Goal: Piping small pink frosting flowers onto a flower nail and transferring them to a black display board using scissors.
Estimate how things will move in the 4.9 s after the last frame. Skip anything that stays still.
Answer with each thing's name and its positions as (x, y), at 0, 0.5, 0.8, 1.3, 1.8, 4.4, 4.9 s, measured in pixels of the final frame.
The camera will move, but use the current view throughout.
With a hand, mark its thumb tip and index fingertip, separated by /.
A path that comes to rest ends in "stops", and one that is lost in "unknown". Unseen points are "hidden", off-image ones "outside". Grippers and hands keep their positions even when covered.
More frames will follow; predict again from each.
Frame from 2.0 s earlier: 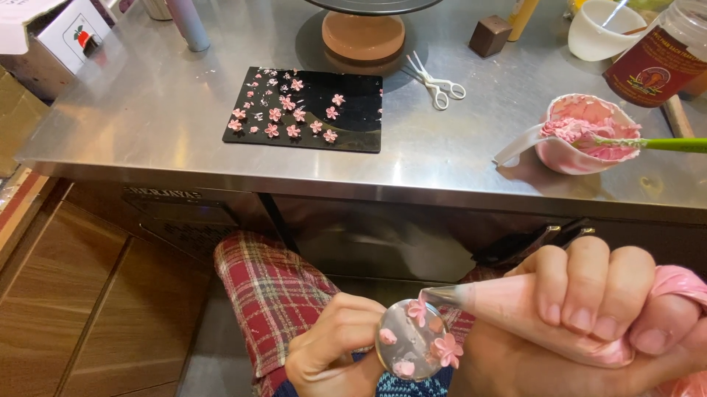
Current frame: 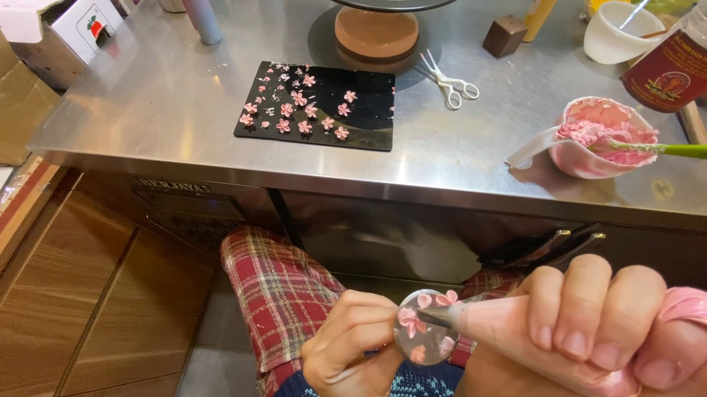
pink frosting piping bag: hidden hidden hidden (522, 332) (520, 332) hidden (490, 354)
metal flower nail: (426, 328) (426, 330) (429, 330) (430, 332) (428, 329) (392, 301) (385, 305)
pink frosting flower: (411, 321) (413, 321) (414, 322) (415, 326) (412, 324) (388, 334) (383, 339)
pink frosting flower: (446, 299) (447, 299) (451, 298) (450, 300) (448, 300) (378, 282) (370, 285)
left hand: (424, 324)/(407, 331) (430, 329)/(408, 334) (430, 329)/(410, 335) (430, 333)/(412, 335) (428, 331)/(409, 331) (391, 296)/(379, 304) (386, 301)/(368, 311)

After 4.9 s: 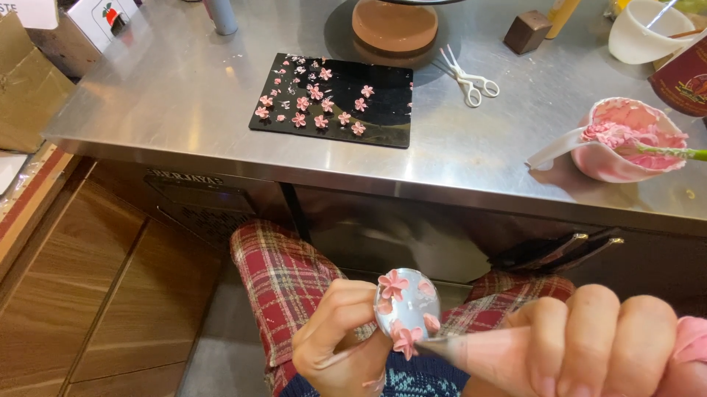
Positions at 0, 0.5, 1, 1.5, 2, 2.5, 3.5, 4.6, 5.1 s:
pink frosting piping bag: (517, 360) (457, 37) (183, 68) (185, 61) stops
metal flower nail: (408, 305) (218, 261) (198, 295) (210, 228) (348, 145) (348, 147) (353, 147) (295, 162) (294, 166)
white plastic scissors: (468, 81) (468, 81) (468, 81) (468, 81) (467, 88) (506, 80) (416, 159) (425, 126) (416, 130)
pink frosting flower: (405, 340) (196, 270) (169, 302) (183, 229) (329, 147) (333, 147) (343, 150) (379, 111) (374, 118)
pink frosting flower: (392, 285) (217, 231) (203, 287) (217, 216) (356, 124) (356, 126) (360, 127) (298, 144) (297, 148)
left hand: (409, 301)/(390, 311) (237, 272)/(194, 271) (214, 245)/(235, 254) (180, 225)/(190, 223) (351, 149)/(340, 145) (347, 152)/(340, 149) (349, 149)/(343, 150) (298, 168)/(288, 161) (298, 169)/(291, 166)
right hand: (613, 346)/(591, 368) (499, 46)/(456, 4) (150, 102)/(147, 77) (417, 59)/(423, 69) (479, 98)/(483, 86) (516, 104)/(513, 85) (466, 162)/(444, 127) (453, 126)/(445, 117) (444, 137)/(436, 118)

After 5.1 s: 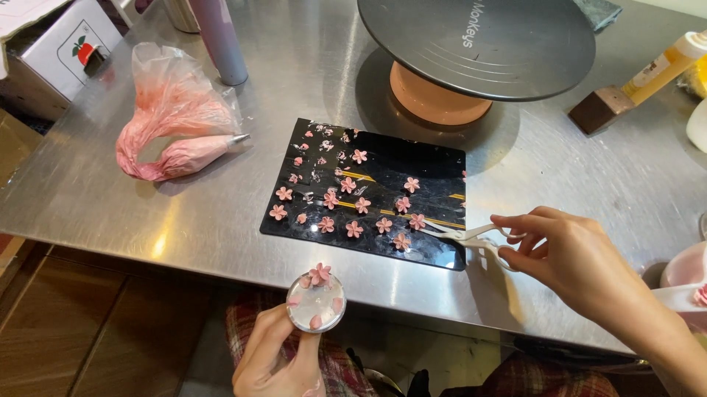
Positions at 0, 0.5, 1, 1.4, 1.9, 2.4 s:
metal flower nail: (316, 302) (325, 303) (390, 325) (411, 331) (380, 325) hidden
white plastic scissors: (466, 236) (488, 244) (478, 311) (477, 314) (514, 239) (498, 251)
pink frosting flower: (320, 275) (328, 273) (379, 308) (397, 309) (453, 219) (436, 237)
left hand: (321, 307)/(311, 303) (333, 305)/(319, 299) (387, 321)/(379, 327) (411, 328)/(414, 332) (380, 332)/(376, 326) unknown
right hand: (504, 256)/(492, 224) (533, 264)/(520, 224) (556, 340)/(525, 273) (554, 341)/(523, 275) (556, 258)/(542, 225) (524, 263)/(508, 224)

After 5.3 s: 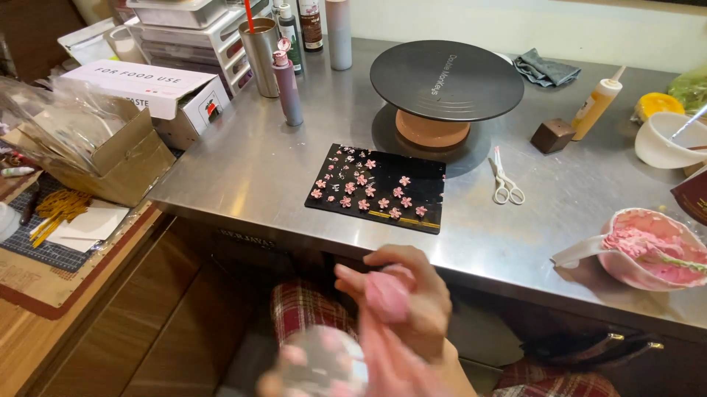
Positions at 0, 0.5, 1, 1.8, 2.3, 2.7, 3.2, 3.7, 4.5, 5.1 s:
pink frosting piping bag: (389, 331) (536, 335) (553, 371) outside outside outside outside outside outside outside
metal flower nail: (320, 364) (421, 256) (439, 272) (464, 371) (460, 375) (458, 375) (458, 378) (456, 377) (448, 380) (463, 392)
left hand: (279, 361)/(309, 336) (425, 271)/(424, 245) (443, 286)/(451, 269) (454, 373)/(456, 369) (447, 371)/(453, 372) (443, 371)/(453, 374) (449, 376)/(454, 379) (444, 373)/(451, 374) (444, 382)/(434, 386) (462, 392)/(455, 386)
right hand: (343, 290)/(361, 270) (593, 305)/(559, 327) outside outside outside outside outside outside outside outside

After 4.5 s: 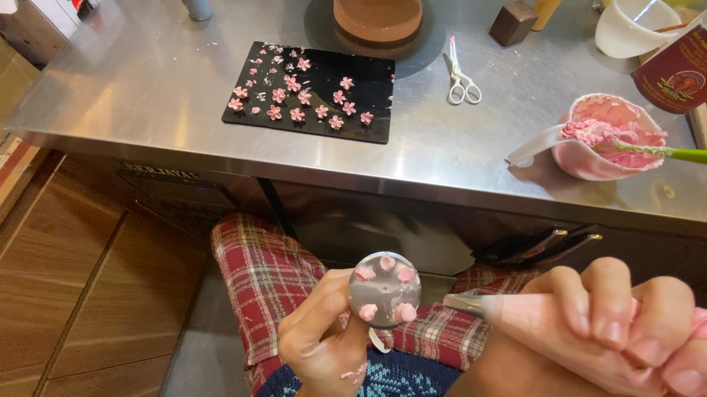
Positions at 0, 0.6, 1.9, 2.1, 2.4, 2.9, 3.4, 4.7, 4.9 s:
pink frosting piping bag: (558, 328) (549, 334) (553, 336) (554, 336) (554, 337) (571, 372) (566, 344) stops
metal flower nail: (384, 290) (400, 300) (402, 309) (403, 308) (402, 309) (400, 315) (413, 328) (420, 337) (420, 337)
left hand: (380, 292)/(369, 298) (400, 299)/(391, 295) (407, 308)/(393, 306) (406, 308)/(393, 304) (405, 307)/(395, 305) (403, 309)/(393, 314) (405, 315)/(410, 319) (400, 323)/(421, 326) (401, 321)/(420, 322)
right hand: (700, 377)/(638, 384) (687, 391)/outside (701, 387)/outside (703, 389)/outside (706, 386)/outside (573, 353)/(562, 369) outside outside outside

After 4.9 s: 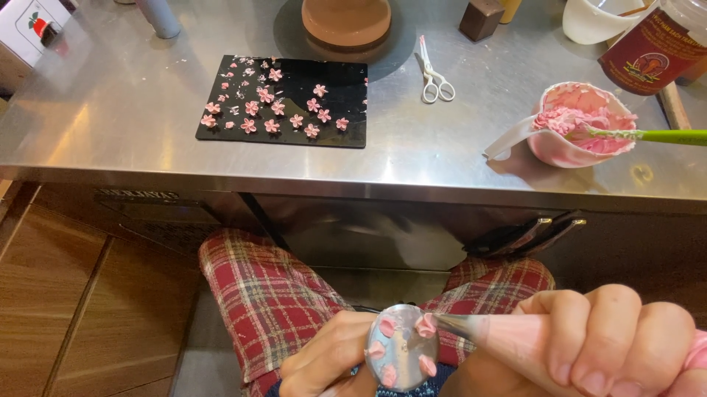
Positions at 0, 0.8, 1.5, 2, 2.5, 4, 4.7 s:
pink frosting piping bag: (547, 345) (537, 372) (509, 327) (514, 329) (517, 330) (512, 337) (469, 344)
metal flower nail: (402, 347) (394, 343) (396, 345) (395, 346) (402, 350) (386, 328) (389, 332)
left hand: (381, 334)/(402, 332) (391, 337)/(392, 330) (389, 340)/(385, 331) (387, 338)/(386, 332) (383, 344)/(393, 338) (388, 319)/(375, 314) (388, 318)/(375, 318)
right hand: (700, 366)/outside (523, 341)/(550, 346) (640, 350)/(585, 379) (655, 357)/(595, 375) (655, 357)/(596, 379) (645, 345)/(605, 376) (589, 349)/(553, 377)

